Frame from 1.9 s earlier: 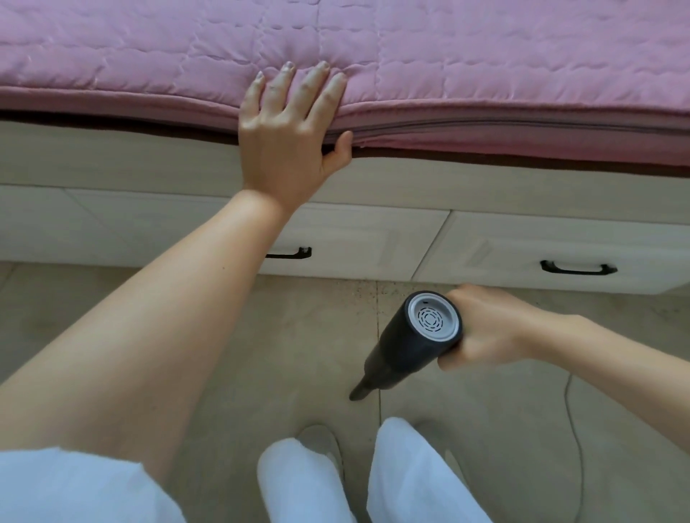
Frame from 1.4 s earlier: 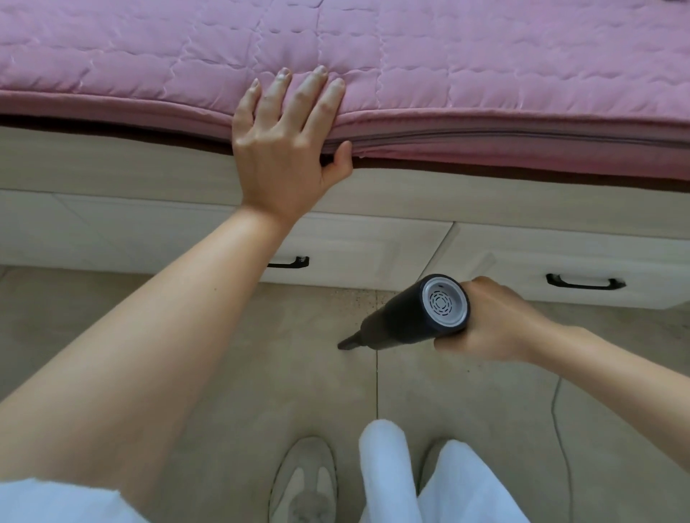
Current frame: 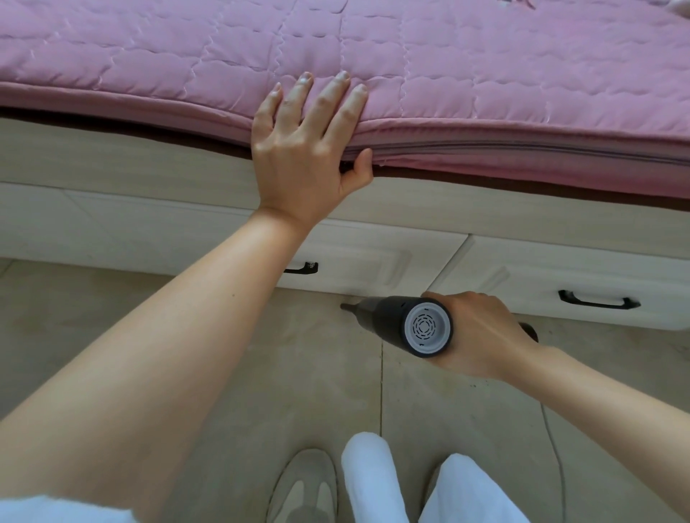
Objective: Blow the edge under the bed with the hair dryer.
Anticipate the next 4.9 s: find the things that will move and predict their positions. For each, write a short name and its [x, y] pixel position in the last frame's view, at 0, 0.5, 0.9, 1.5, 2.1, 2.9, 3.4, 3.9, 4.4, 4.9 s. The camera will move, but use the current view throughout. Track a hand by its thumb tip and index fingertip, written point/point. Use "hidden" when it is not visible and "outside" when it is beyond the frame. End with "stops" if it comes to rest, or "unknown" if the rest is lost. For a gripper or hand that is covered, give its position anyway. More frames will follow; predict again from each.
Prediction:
black hair dryer: [410, 324] [406, 324] [432, 325] [431, 322] [457, 355] [455, 355] [470, 382] [488, 384] [485, 349] [484, 340]
left hand: [362, 135]/[348, 82] [360, 134]/[347, 83] [359, 135]/[346, 84] [361, 134]/[348, 82] [359, 133]/[346, 82] [356, 136]/[345, 83] [349, 136]/[344, 83] [387, 122]/[369, 81] [423, 142]/[407, 89] [423, 143]/[407, 91]
right hand: [412, 342]/[416, 316] [411, 344]/[418, 321] [434, 347]/[444, 325] [433, 342]/[435, 315] [471, 382]/[474, 366] [474, 382]/[471, 357] [501, 414]/[525, 397] [525, 416]/[547, 394] [508, 378]/[508, 353] [504, 368]/[506, 349]

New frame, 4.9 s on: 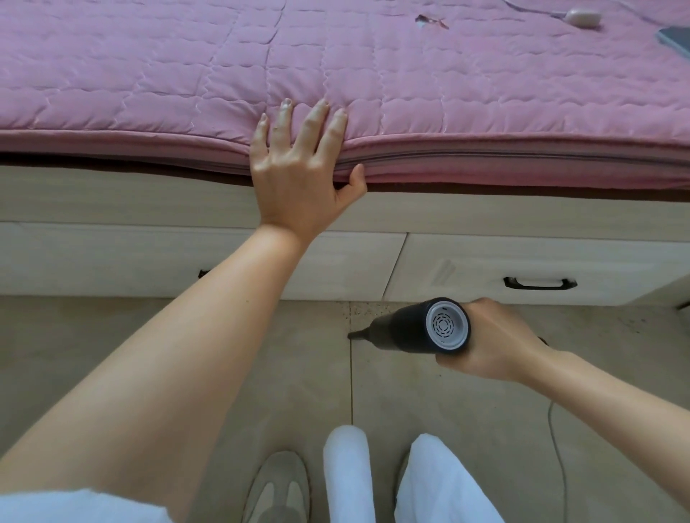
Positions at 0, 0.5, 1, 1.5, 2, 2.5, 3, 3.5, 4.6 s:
black hair dryer: [423, 328] [417, 332] [398, 321] [401, 320] [432, 318] [423, 318] [432, 324] [439, 333] [437, 353]
right hand: [441, 351]/[442, 334] [432, 355]/[421, 325] [404, 341]/[410, 319] [408, 339]/[412, 316] [442, 338]/[435, 312] [429, 338]/[421, 308] [446, 345]/[438, 317] [459, 360]/[462, 342] [470, 375]/[476, 354]

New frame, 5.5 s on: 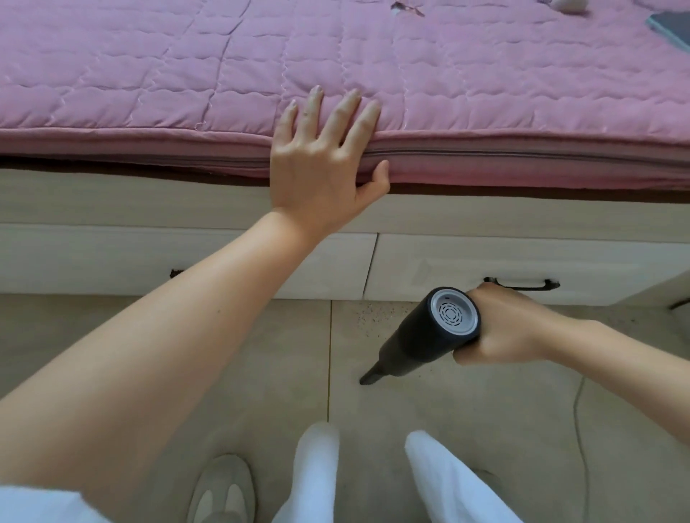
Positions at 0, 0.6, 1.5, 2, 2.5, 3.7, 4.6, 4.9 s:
black hair dryer: [432, 329] [445, 323] [442, 311] [438, 315] [451, 318] [464, 328] [469, 339] [478, 355]
left hand: [372, 150]/[359, 100] [374, 147]/[360, 102] [372, 151]/[357, 101] [369, 152]/[354, 102] [367, 153]/[352, 104] [368, 154]/[353, 104] [375, 145]/[357, 105] [388, 139]/[369, 101]
right hand: [466, 351]/[467, 334] [473, 346]/[483, 333] [456, 336]/[469, 327] [443, 335]/[441, 307] [457, 337]/[451, 308] [481, 351]/[481, 334] [497, 363]/[515, 351] [511, 379]/[518, 357]

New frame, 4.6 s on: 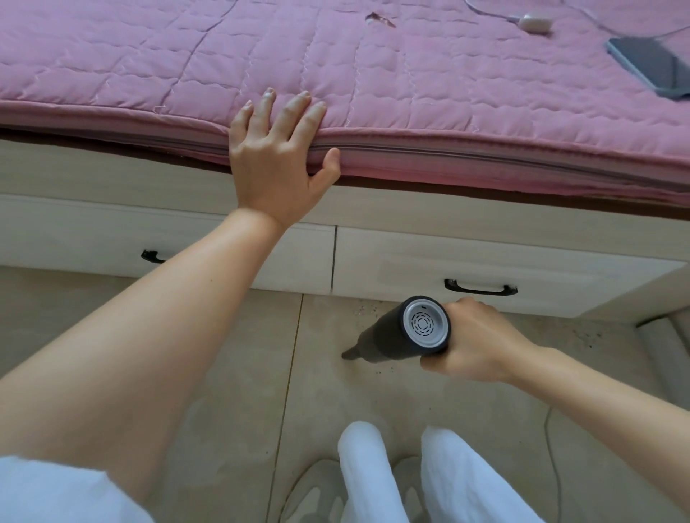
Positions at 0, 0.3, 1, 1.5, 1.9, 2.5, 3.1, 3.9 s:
black hair dryer: [405, 330] [413, 346] [452, 361] [446, 334] [447, 341] [435, 343] [420, 324] [409, 313]
left hand: [325, 140]/[311, 101] [336, 135]/[322, 99] [413, 144]/[400, 106] [406, 146]/[397, 108] stops
right hand: [429, 355]/[445, 343] [441, 371]/[450, 350] [488, 387]/[499, 364] [469, 359]/[484, 345] [470, 369]/[486, 354] [454, 363]/[458, 345] [426, 340]/[423, 311] [412, 330]/[416, 306]

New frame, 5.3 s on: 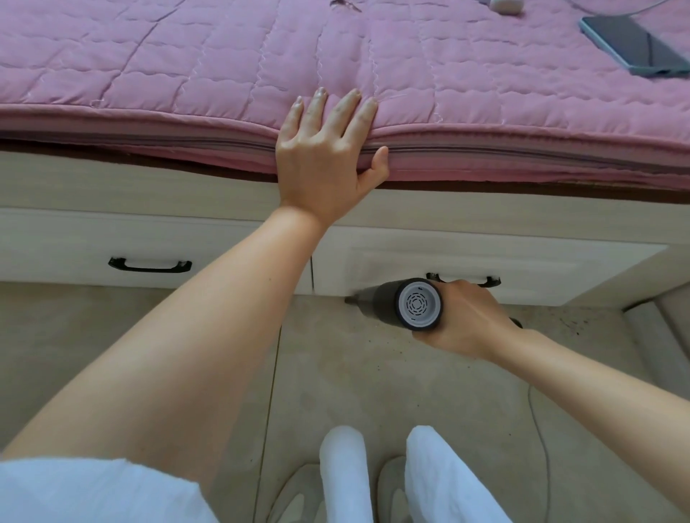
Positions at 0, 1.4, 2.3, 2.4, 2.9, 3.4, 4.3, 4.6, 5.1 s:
black hair dryer: [402, 303] [423, 320] [450, 353] [450, 352] [455, 358] [477, 380] [519, 364] [521, 361] [509, 348]
left hand: [370, 137]/[358, 97] [370, 137]/[357, 97] [373, 139]/[357, 99] [376, 141]/[359, 98] [384, 134]/[360, 102] [404, 130]/[374, 93] [400, 131]/[366, 93] [433, 127]/[405, 94] [420, 131]/[404, 101]
right hand: [414, 323]/[408, 300] [438, 344]/[439, 326] [477, 383]/[492, 368] [478, 383]/[487, 365] [487, 386]/[489, 362] [510, 409]/[511, 391] [554, 391]/[567, 371] [558, 385]/[565, 363] [535, 373]/[547, 355]

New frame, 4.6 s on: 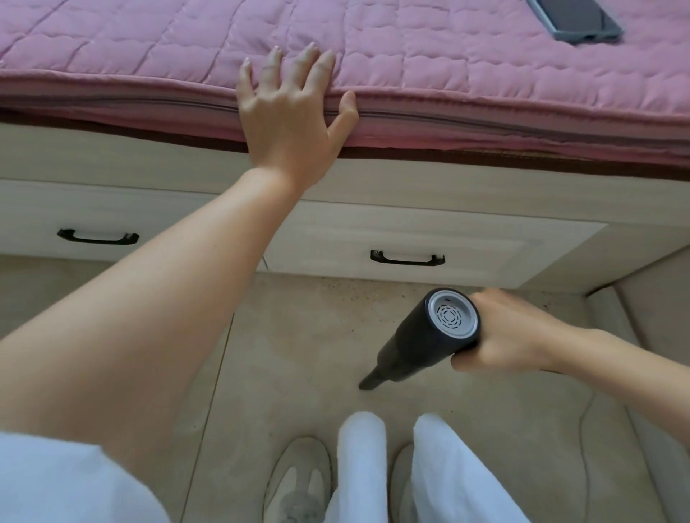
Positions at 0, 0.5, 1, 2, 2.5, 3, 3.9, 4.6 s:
black hair dryer: [430, 332] [421, 319] [414, 308] [388, 310] [363, 310] [347, 313] [437, 281] [430, 278]
left hand: [340, 93]/[318, 60] [330, 98]/[315, 67] stops
right hand: [461, 355]/[471, 334] [443, 343]/[454, 327] [425, 333]/[436, 315] [393, 328]/[399, 304] [370, 321]/[377, 304] [359, 322]/[362, 300] [445, 311]/[452, 293] [443, 306]/[459, 295]

